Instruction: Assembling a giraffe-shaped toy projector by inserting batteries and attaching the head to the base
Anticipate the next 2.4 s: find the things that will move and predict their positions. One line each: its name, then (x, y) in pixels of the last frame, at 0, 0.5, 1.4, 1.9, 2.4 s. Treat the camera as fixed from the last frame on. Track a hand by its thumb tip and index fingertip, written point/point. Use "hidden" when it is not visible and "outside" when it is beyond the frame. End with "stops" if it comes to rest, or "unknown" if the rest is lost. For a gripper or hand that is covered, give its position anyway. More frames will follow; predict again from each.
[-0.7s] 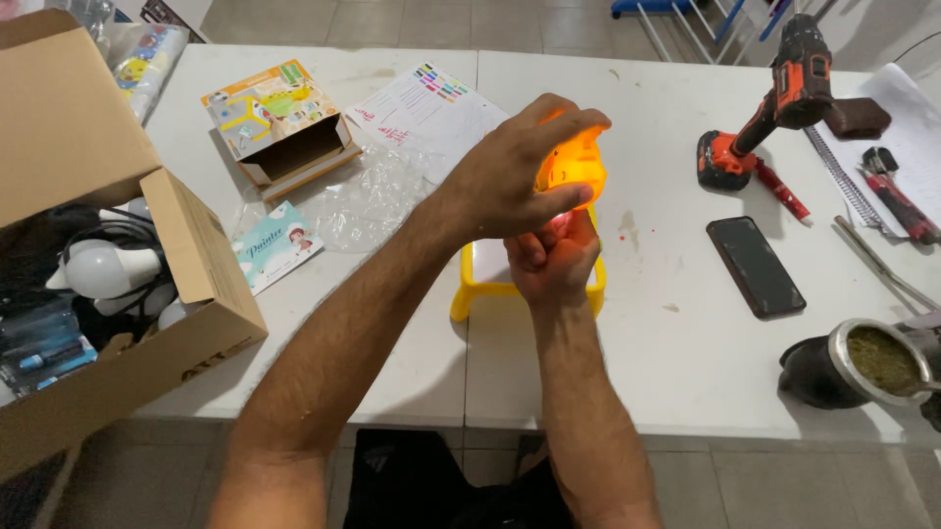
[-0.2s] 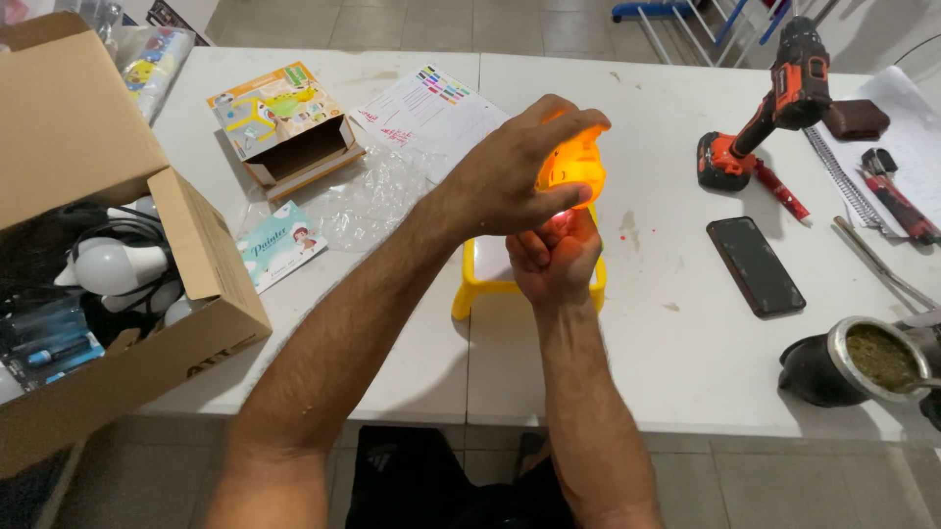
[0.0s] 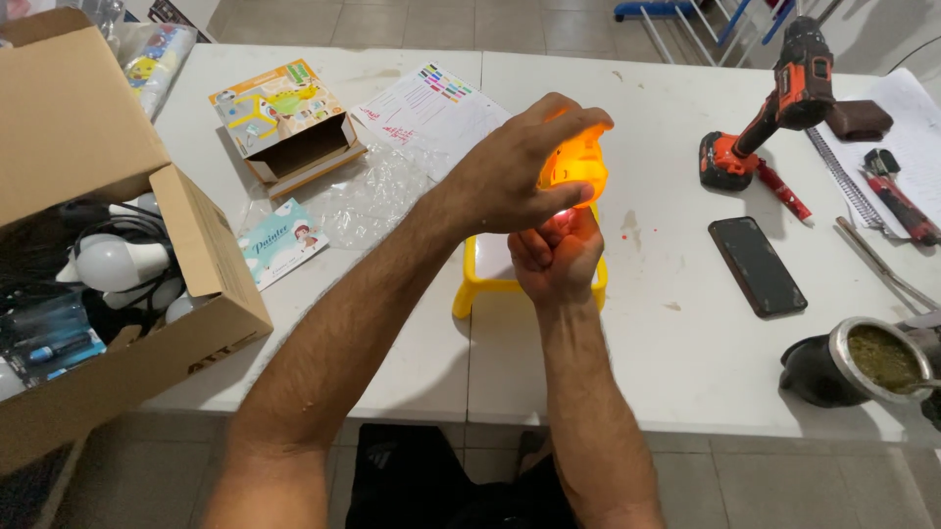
yellow giraffe toy projector: (568, 182) (563, 193) (549, 178) (550, 163) (557, 165)
left hand: (581, 190)/(608, 129) (531, 188)/(517, 96) (484, 295)/(463, 208) (474, 213)/(505, 171) (491, 144)/(540, 149)
right hand: (570, 196)/(549, 206) (688, 244)/(633, 247) (583, 182)/(576, 95) (591, 177)/(578, 95) (590, 180)/(579, 94)

